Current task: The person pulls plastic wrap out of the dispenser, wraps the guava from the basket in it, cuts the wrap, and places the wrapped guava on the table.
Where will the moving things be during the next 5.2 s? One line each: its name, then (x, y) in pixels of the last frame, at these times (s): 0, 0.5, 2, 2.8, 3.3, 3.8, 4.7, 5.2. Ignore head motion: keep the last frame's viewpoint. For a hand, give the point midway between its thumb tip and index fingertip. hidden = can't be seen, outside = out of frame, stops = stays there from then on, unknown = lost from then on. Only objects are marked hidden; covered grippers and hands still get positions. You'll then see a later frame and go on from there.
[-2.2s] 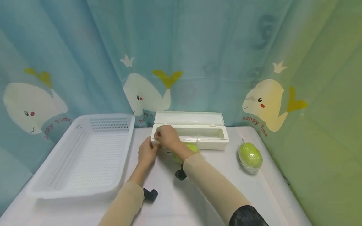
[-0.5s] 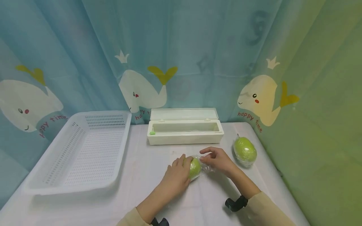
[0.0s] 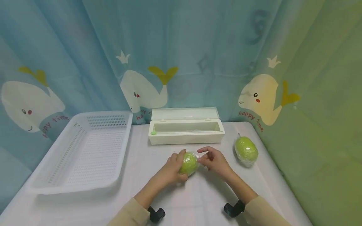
left hand: (186, 164) (186, 163) (190, 156) (190, 161) (189, 161) (187, 161) (169, 144) (173, 149)
right hand: (198, 158) (195, 163) (191, 176) (196, 157) (192, 168) (190, 170) (186, 157) (187, 167)

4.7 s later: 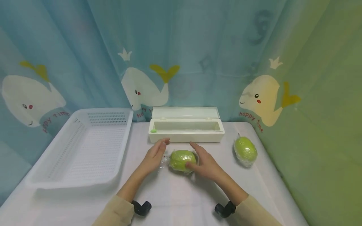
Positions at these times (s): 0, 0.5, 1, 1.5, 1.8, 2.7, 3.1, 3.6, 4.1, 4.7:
green guava in plastic wrap: (183, 161) (183, 161) (189, 163) (191, 165) (193, 167) (190, 168) (189, 168) (185, 167) (183, 166) (191, 160)
left hand: (169, 142) (173, 148) (185, 148) (192, 148) (196, 153) (189, 150) (188, 153) (185, 153) (181, 148) (177, 148)
right hand: (186, 156) (186, 165) (189, 170) (192, 174) (193, 175) (191, 178) (189, 178) (188, 176) (187, 171) (192, 160)

